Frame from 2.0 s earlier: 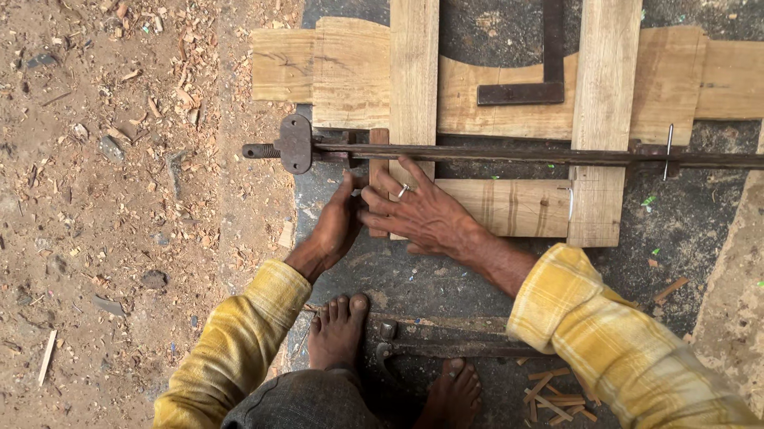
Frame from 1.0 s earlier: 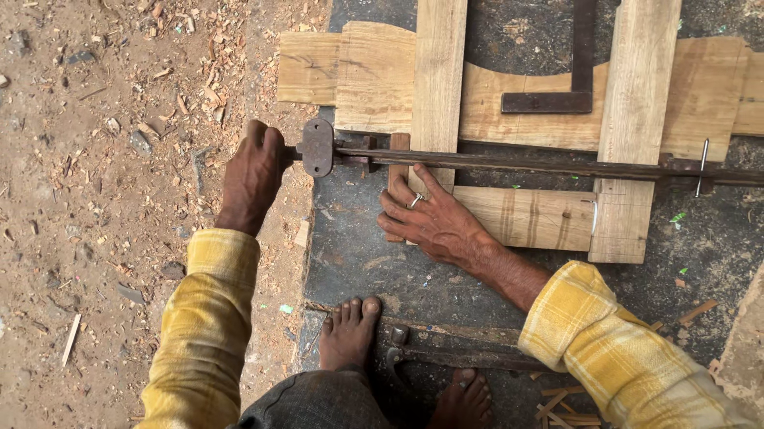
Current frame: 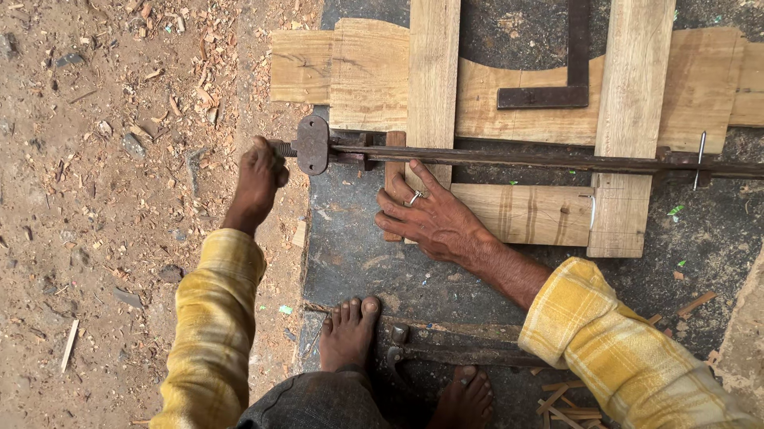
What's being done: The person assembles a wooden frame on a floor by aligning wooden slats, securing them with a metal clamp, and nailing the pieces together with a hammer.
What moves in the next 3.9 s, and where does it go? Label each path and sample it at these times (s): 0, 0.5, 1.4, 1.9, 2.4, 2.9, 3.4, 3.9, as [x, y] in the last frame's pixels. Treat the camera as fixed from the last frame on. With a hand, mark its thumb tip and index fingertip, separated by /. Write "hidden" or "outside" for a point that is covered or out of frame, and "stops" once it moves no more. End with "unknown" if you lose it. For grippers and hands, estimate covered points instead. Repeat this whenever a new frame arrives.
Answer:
left hand: [256, 136]/[280, 141] [257, 144]/[279, 145] [296, 158]/[282, 127] [284, 151]/[279, 143] [291, 157]/[289, 134] stops

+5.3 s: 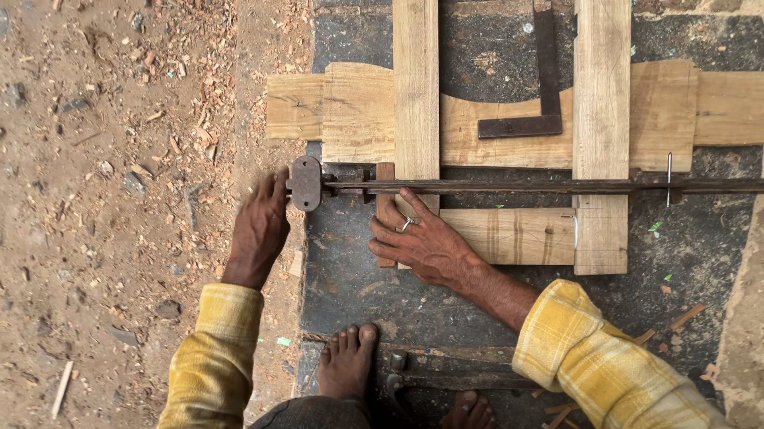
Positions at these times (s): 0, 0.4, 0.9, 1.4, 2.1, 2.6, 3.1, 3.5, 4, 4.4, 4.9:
left hand: [279, 193]/[281, 166] [285, 191]/[289, 172] [296, 193]/[287, 171] [287, 193]/[287, 169] [283, 199]/[288, 171] [288, 193]/[286, 185] [280, 204]/[281, 177] [286, 196]/[287, 187] stops
right hand: [408, 260]/[373, 243] [422, 254]/[379, 240] [420, 260]/[381, 241] [421, 266]/[380, 242] [413, 258]/[376, 247] [414, 262]/[376, 249] [400, 266]/[366, 251] [398, 267]/[368, 249] [374, 276]/[374, 248] [379, 272]/[372, 250] [372, 278]/[379, 245]

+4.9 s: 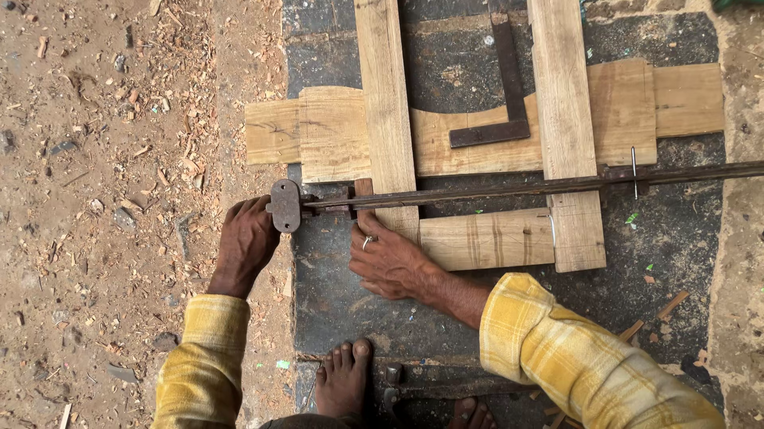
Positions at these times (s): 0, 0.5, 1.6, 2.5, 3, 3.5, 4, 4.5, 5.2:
left hand: [272, 214]/[274, 206] [267, 211]/[272, 202] [261, 215]/[264, 189] [266, 215]/[272, 199] [274, 210]/[273, 200] [254, 219]/[259, 202] [268, 210]/[270, 202] [265, 216]/[268, 206] [269, 206]/[272, 215]

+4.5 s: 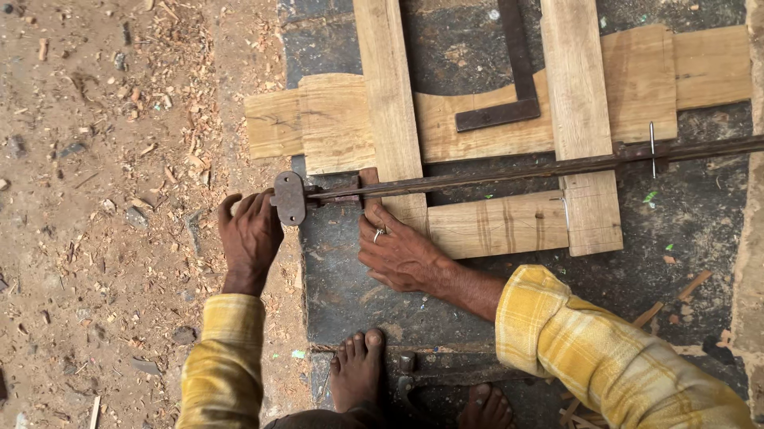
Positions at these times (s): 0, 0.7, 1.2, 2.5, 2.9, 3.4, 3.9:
long metal bar clamp: [491, 176] [490, 175] [492, 172] [506, 170] stops
small reddish-brown wooden block: [372, 211] [375, 207] [391, 210] [456, 223] stops
L-shaped metal try square: [525, 89] [525, 89] [525, 89] [533, 79] [538, 122] [531, 133] [534, 140]
left hand: [269, 204]/[272, 194] [273, 194]/[277, 203] [284, 197]/[285, 191] [490, 114]/[504, 85] [504, 166]/[497, 154] [494, 165]/[502, 154] [487, 164]/[505, 165]
right hand: [369, 277]/[374, 247] [369, 275]/[374, 245] [383, 291]/[362, 250] [605, 225]/[622, 213] [603, 224]/[619, 213] [654, 177]/[655, 172] [541, 94]/[546, 92]

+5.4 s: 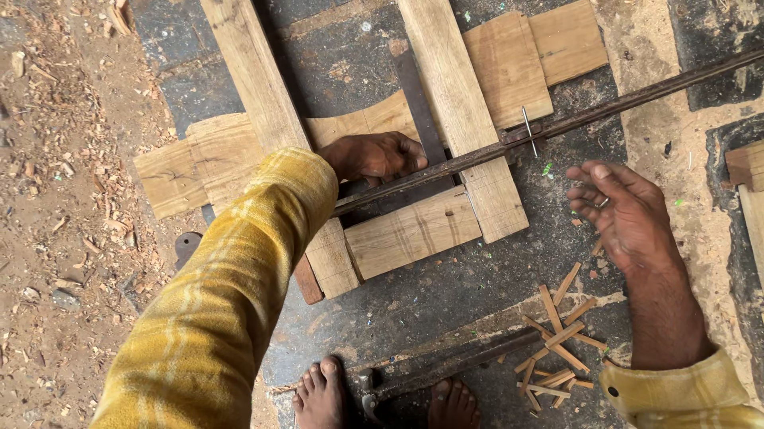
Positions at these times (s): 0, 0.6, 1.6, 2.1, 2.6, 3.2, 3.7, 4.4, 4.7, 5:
metal claw hammer: [446, 365] [446, 365] [446, 365] [446, 365] [446, 365] [446, 365] [446, 365] [503, 387] [584, 324] [564, 324]
left hand: [419, 169]/[419, 177] [422, 176]/[432, 174] [405, 174]/[428, 170] [406, 173]/[430, 168] [405, 174]/[429, 168] [407, 175]/[431, 170] [405, 178]/[430, 175] [410, 176]/[425, 174] [408, 175]/[425, 173] [428, 157]/[410, 162]
right hand: [598, 173]/[585, 168] [588, 174]/[576, 169] [581, 174]/[569, 169] [569, 178]/[556, 172] [554, 183]/[543, 179] [518, 196]/[523, 186] [533, 249]/[543, 251] [499, 404]/[494, 394] [599, 344]/[583, 316] [577, 334]/[557, 297]

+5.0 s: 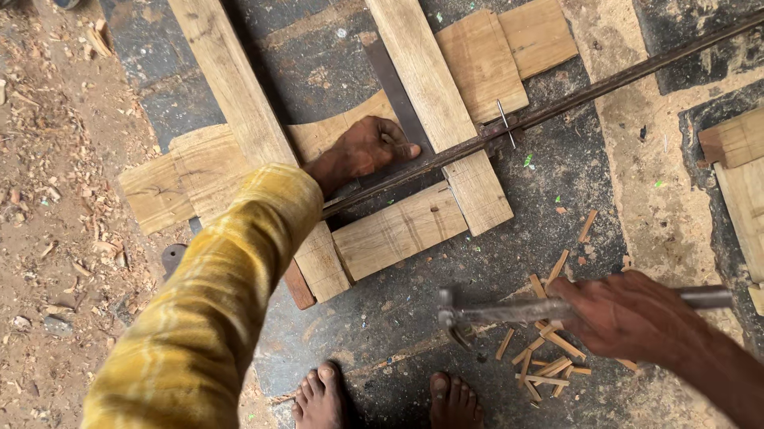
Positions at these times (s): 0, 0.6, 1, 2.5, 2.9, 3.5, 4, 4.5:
L-shaped metal try square: [419, 143] [402, 117] [402, 121] [404, 124] [392, 125] [368, 135] stops
metal claw hammer: [555, 309] [567, 262] [514, 304] [469, 269] [479, 306] [480, 302] [472, 266] [471, 289]
left hand: [414, 152]/[397, 158] [397, 136]/[389, 133] [397, 135]/[390, 131] [400, 141]/[391, 139] [382, 146]/[377, 135] [314, 156]/[326, 117] [300, 132]/[238, 81] [302, 128]/[239, 79]
right hand: [569, 318]/[548, 283] [576, 266]/[567, 247] [520, 316]/[515, 292] [487, 269]/[461, 253] [494, 318]/[476, 294] [494, 317]/[476, 291] [492, 278]/[471, 252] [483, 284]/[458, 260]

